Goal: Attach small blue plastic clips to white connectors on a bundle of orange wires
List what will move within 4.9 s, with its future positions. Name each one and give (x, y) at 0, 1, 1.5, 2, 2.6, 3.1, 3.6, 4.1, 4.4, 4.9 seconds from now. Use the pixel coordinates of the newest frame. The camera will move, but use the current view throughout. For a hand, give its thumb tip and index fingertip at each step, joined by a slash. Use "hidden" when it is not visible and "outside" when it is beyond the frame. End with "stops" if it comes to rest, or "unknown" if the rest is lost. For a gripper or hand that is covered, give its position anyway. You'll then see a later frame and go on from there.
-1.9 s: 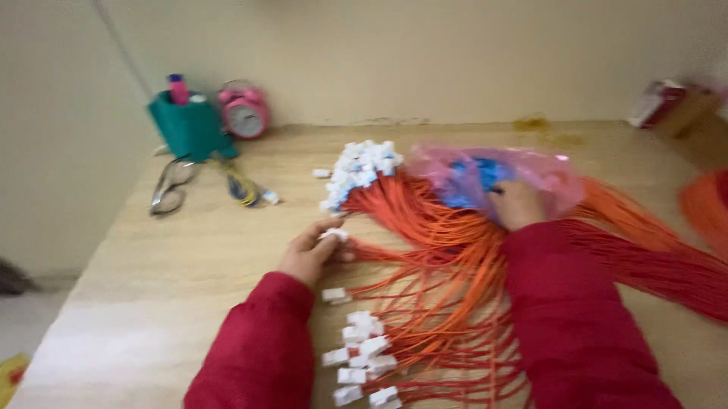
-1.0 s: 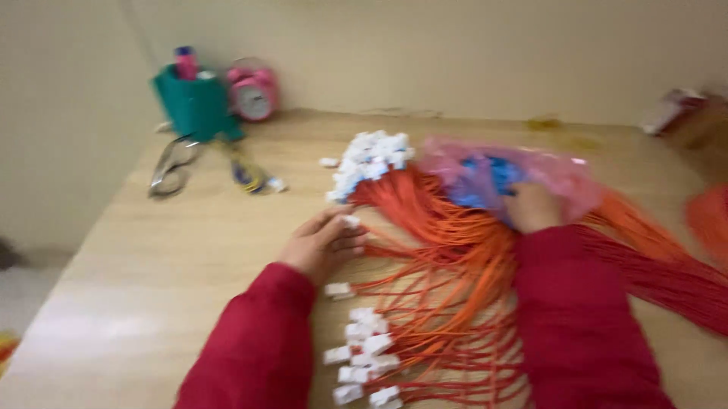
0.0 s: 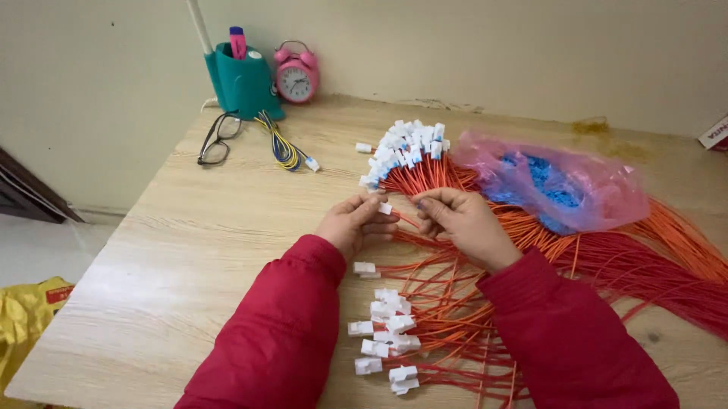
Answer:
white connector with orange wires: (384, 209) (388, 210) (388, 212) (389, 213) (391, 215) (391, 217) (392, 222) (383, 213) (383, 211) (390, 211)
small blue plastic clip: (422, 214) (398, 213) (399, 214) (398, 216) (398, 218) (397, 220) (396, 223) (387, 214) stops
left hand: (378, 199)/(386, 198) (378, 203)/(385, 203) (380, 204)/(385, 203) (381, 206)/(386, 205) (386, 208)/(391, 206) (384, 211)/(390, 207) (386, 215)/(393, 212) (379, 204)/(380, 195) (373, 203)/(373, 194) (387, 211)/(389, 200)
right hand: (424, 202)/(417, 199) (403, 220)/(401, 194) (404, 220)/(400, 198) (399, 220)/(395, 200) (398, 222)/(398, 203) (401, 223)/(400, 214) (396, 223)/(398, 215) (398, 257)/(391, 251) (405, 269)/(405, 265) (419, 276)/(418, 268)

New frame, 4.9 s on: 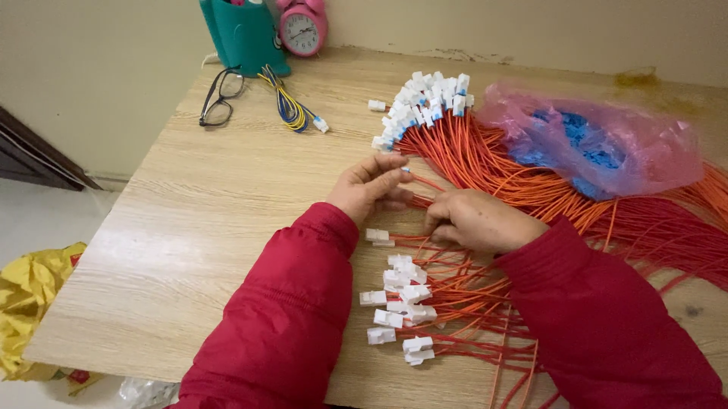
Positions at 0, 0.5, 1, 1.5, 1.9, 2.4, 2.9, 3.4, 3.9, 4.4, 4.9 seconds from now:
white connector with orange wires: (404, 172) (397, 169) (395, 174) (394, 179) (394, 182) (396, 182) (398, 182) (397, 182) hidden hidden hidden
white connector with orange wires: (377, 235) (401, 205) (415, 172) (407, 193) (400, 190) (392, 188) (393, 188) (393, 188) (396, 184) stops
small blue plastic clip: hidden hidden hidden hidden hidden hidden hidden hidden (462, 160) (413, 187) (413, 182)
left hand: (400, 172)/(403, 160) (404, 172)/(418, 179) (393, 163)/(414, 171) (396, 173)/(404, 170) (388, 174)/(398, 173) (388, 178)/(396, 178) (390, 179)/(398, 177) (390, 178)/(398, 177) (393, 177)/(401, 168) stops
right hand: (433, 241)/(433, 233) (430, 204)/(428, 206) (449, 179)/(443, 186) (407, 218)/(402, 172) (449, 191)/(442, 177) (576, 168)/(594, 173) (607, 147)/(598, 159) (616, 123)/(606, 136) (465, 151)/(463, 148) (417, 194)/(411, 176) (417, 192)/(412, 167)

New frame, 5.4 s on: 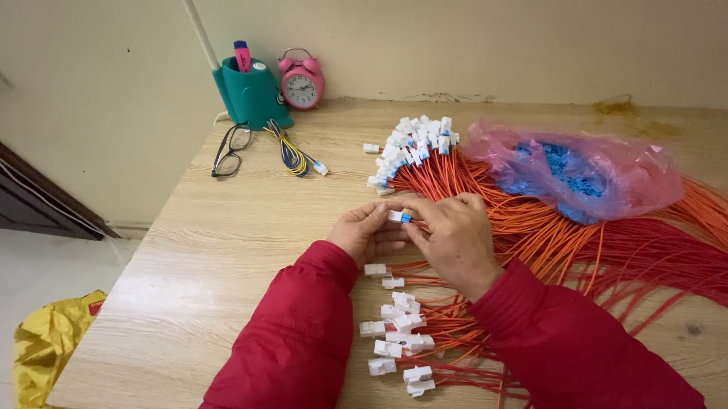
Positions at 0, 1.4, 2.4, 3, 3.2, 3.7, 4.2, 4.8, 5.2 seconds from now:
white connector with orange wires: (374, 269) (374, 269) (374, 269) (385, 221) (392, 215) hidden hidden (386, 213) (387, 212)
left hand: (386, 206)/(402, 205) (391, 216)/(395, 215) (388, 203)/(390, 202) (371, 192)/(399, 203) (380, 201)/(398, 196) (383, 206)/(389, 195) (380, 208)/(388, 211) (378, 210)/(387, 201) (377, 211)/(388, 200)
right hand: (408, 226)/(403, 205) (401, 222)/(396, 209) (409, 269)/(407, 259) (419, 244)/(421, 243) (421, 238)/(421, 236) (415, 224)/(411, 221) (565, 190)/(574, 193) (572, 189)/(578, 193) (582, 178)/(581, 182)

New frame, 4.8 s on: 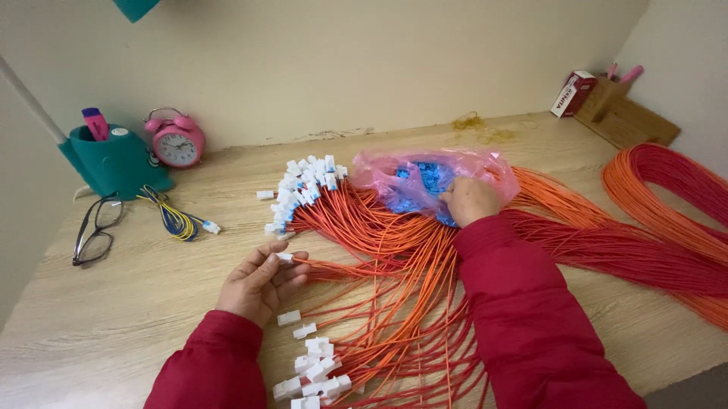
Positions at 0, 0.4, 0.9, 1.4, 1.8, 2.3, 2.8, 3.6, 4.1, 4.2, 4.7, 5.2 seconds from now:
white connector with orange wires: (284, 257) (285, 256) (287, 257) (291, 254) (294, 256) stops
small blue plastic clip: hidden hidden hidden (348, 215) (309, 260) (307, 250) (304, 258) stops
left hand: (275, 256)/(284, 244) (274, 258)/(284, 243) (276, 258)/(286, 245) (283, 253)/(291, 241) (284, 250)/(294, 240) (285, 249)/(296, 246) stops
right hand: (446, 196)/(452, 198) (452, 185)/(454, 188) (452, 179)/(447, 163) (353, 218)/(344, 201) (314, 262)/(299, 247) (311, 257)/(303, 240) (305, 265)/(304, 249) (305, 265)/(296, 254) (303, 268)/(294, 258) (303, 267)/(295, 256) (303, 264)/(299, 251) (304, 265)/(304, 254)

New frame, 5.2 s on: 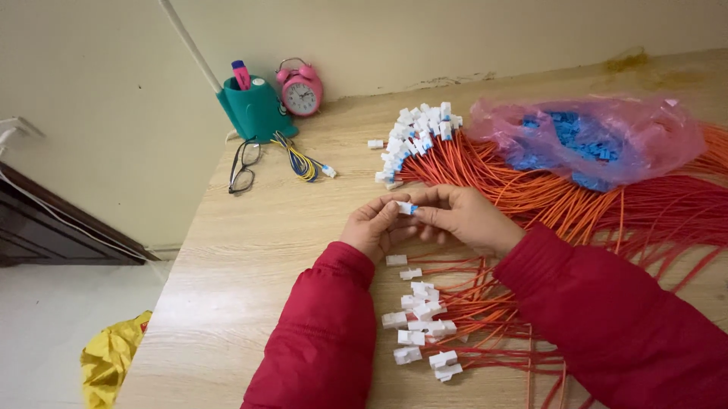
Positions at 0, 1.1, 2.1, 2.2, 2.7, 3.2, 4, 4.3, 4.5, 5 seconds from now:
white connector with orange wires: (396, 260) (396, 260) (396, 260) (396, 260) (398, 207) stops
left hand: (395, 204)/(405, 197) (399, 205)/(407, 198) (386, 195)/(385, 178) (390, 198)/(392, 183) (400, 205)/(405, 194) stops
right hand: (415, 215)/(414, 204) (410, 210)/(409, 201) (422, 261)/(428, 248) (422, 261)/(432, 250) (424, 218)/(435, 213) (590, 153)/(591, 156) (586, 162)/(578, 158) (591, 154)/(588, 154) (585, 159)/(587, 157) (595, 147)/(602, 152)

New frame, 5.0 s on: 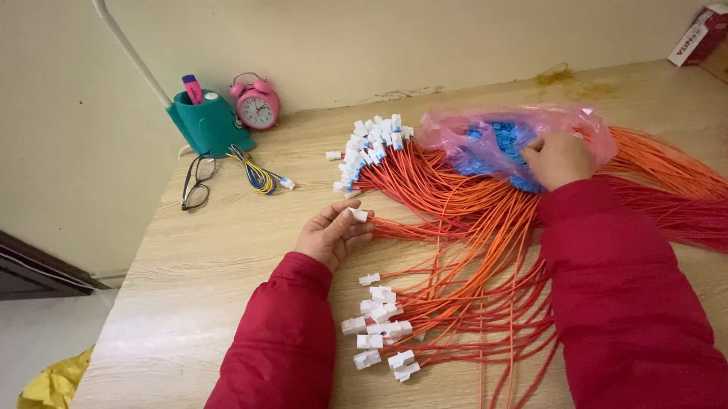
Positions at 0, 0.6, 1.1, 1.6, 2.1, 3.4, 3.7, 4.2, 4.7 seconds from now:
right hand: (530, 151)/(536, 156) (416, 176)/(406, 172) (375, 223)/(381, 224) (377, 223)/(384, 225) (375, 227)/(384, 228) (376, 223)/(378, 215) (374, 224)/(371, 226) (373, 218)/(374, 227) (376, 219)/(377, 231)

